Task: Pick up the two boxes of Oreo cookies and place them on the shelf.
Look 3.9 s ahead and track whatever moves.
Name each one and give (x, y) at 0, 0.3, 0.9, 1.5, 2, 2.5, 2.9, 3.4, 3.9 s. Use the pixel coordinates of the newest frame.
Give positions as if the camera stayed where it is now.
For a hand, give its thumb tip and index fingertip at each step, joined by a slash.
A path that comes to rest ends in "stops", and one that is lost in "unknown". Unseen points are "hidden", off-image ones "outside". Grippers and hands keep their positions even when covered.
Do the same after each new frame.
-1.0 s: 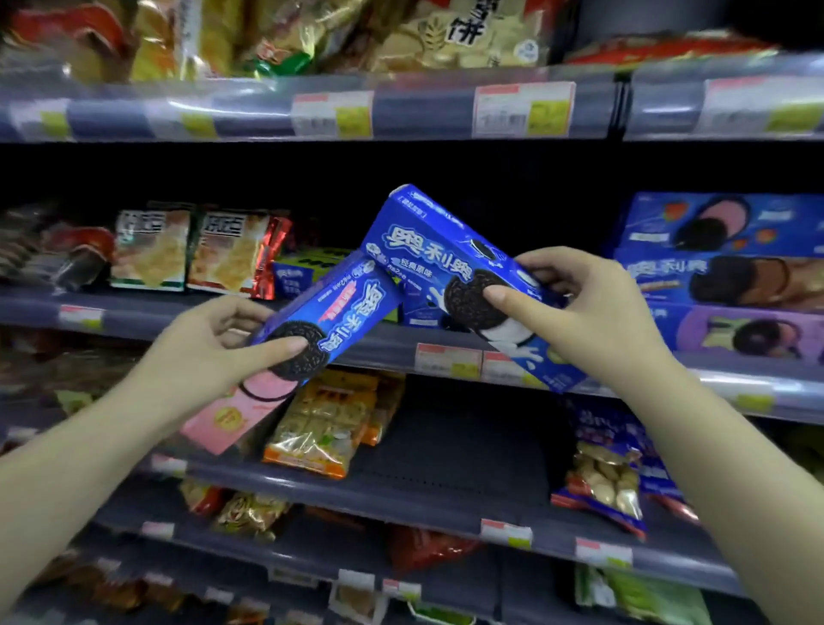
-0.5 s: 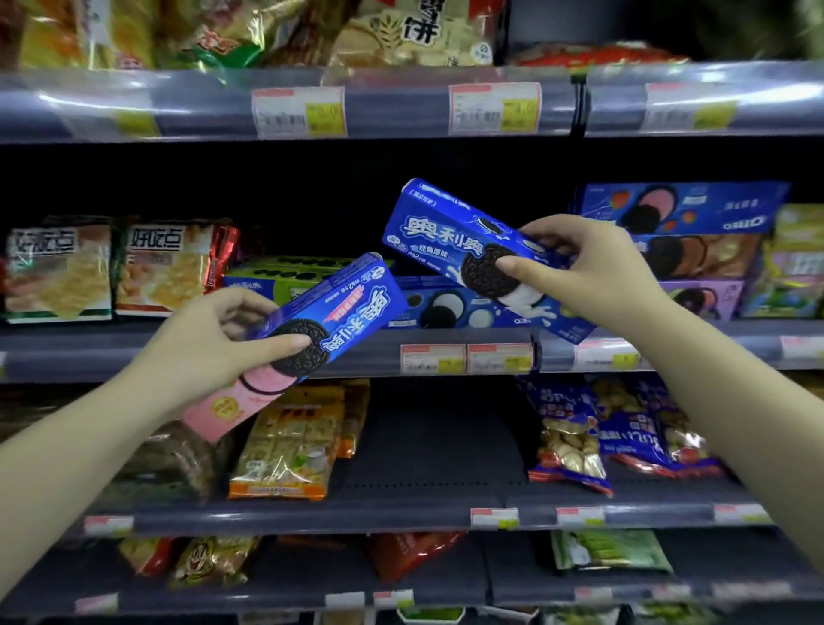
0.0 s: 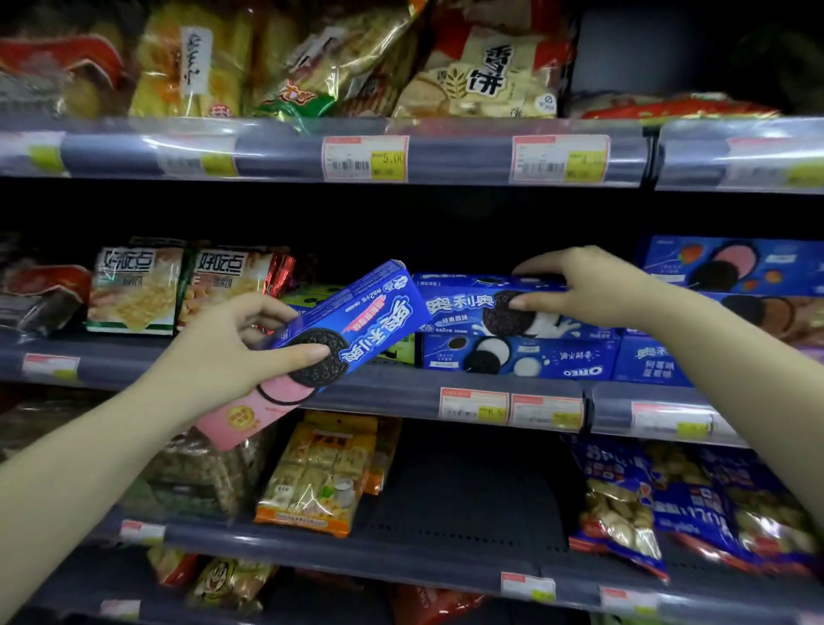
blue and pink strawberry Oreo box: (315, 354) (344, 322) (435, 260) (483, 267) (498, 378) (471, 278) (504, 244) (514, 258) (510, 255)
left hand: (331, 357)/(308, 321) (359, 323)/(334, 292) (468, 255)/(441, 223) (520, 251)/(494, 233) (536, 290)/(526, 256) (402, 215)/(397, 216) (428, 234)/(408, 219) (442, 255)/(432, 238) (460, 247)/(432, 242)
right hand: (509, 301)/(511, 267) (513, 300)/(510, 268) (534, 251)/(532, 219) (603, 237)/(589, 223) (543, 250)/(530, 241) (535, 340)/(529, 306) (587, 242)/(588, 209) (593, 247)/(585, 219) (702, 247)/(715, 225)

